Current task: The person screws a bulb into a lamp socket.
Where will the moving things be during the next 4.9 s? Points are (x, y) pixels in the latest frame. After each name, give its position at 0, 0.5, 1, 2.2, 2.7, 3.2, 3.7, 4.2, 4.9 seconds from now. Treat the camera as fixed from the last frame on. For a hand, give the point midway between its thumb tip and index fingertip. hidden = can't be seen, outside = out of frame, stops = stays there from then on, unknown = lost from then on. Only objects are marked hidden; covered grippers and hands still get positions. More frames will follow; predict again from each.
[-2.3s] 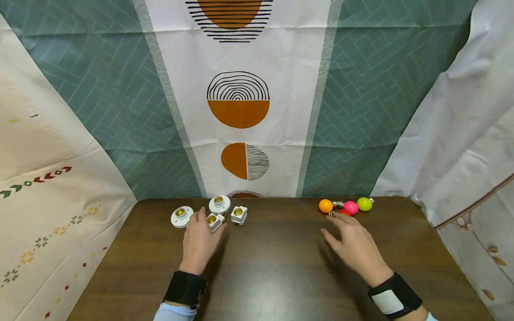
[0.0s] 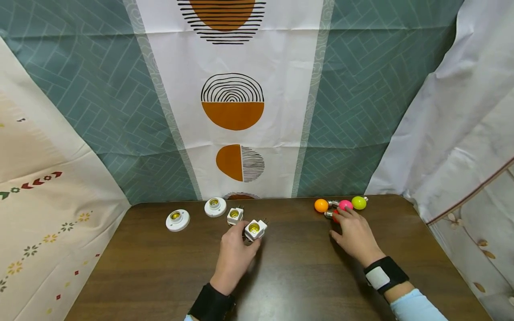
white square plug-in lamp socket: (255, 230) (259, 233) (262, 234) (276, 232) stops
red light bulb: (337, 216) (334, 219) (335, 230) (301, 213) (287, 222) (283, 226) stops
left hand: (252, 233) (257, 237) (258, 237) (272, 236) (276, 235) stops
right hand: (331, 224) (328, 222) (329, 232) (291, 212) (279, 223) stops

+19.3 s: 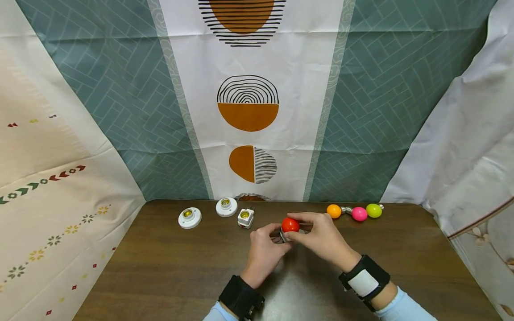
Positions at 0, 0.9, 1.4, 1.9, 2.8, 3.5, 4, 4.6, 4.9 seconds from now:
white square plug-in lamp socket: (284, 235) (282, 234) (284, 234) (284, 235) (292, 235) (350, 219) (376, 225) (388, 231) (395, 230)
red light bulb: (290, 226) (289, 226) (284, 223) (284, 224) (292, 223) (356, 209) (387, 218) (398, 222) (406, 222)
left hand: (288, 234) (284, 234) (284, 233) (281, 234) (280, 231) (260, 227) (258, 229) stops
right hand: (285, 226) (285, 226) (289, 228) (289, 235) (292, 235) (352, 220) (381, 229) (394, 236) (403, 234)

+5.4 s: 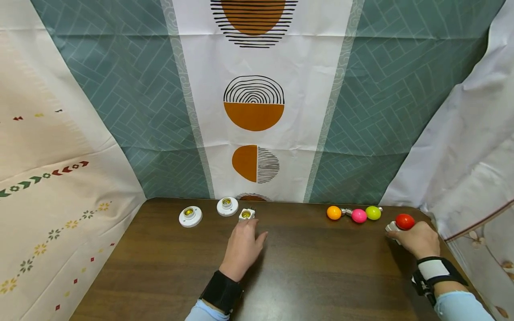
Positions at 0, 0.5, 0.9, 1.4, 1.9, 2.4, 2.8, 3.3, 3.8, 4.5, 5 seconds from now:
white square plug-in lamp socket: (247, 216) (247, 216) (247, 216) (247, 216) (248, 215) (251, 219) (264, 221) (273, 227) (275, 231) (276, 233) (279, 232)
orange light bulb: (333, 213) (333, 213) (333, 213) (333, 213) (333, 213) (333, 213) (333, 213) (333, 213) (330, 214) (329, 226) (326, 226)
left hand: (260, 228) (259, 227) (256, 227) (244, 213) (248, 220) (247, 224) (262, 224) (271, 230) (274, 234) (275, 235) (279, 234)
right hand: (400, 232) (367, 208) (332, 227) (328, 226) (327, 226) (330, 220) (331, 214) (329, 215) (324, 220) (327, 228) (320, 227)

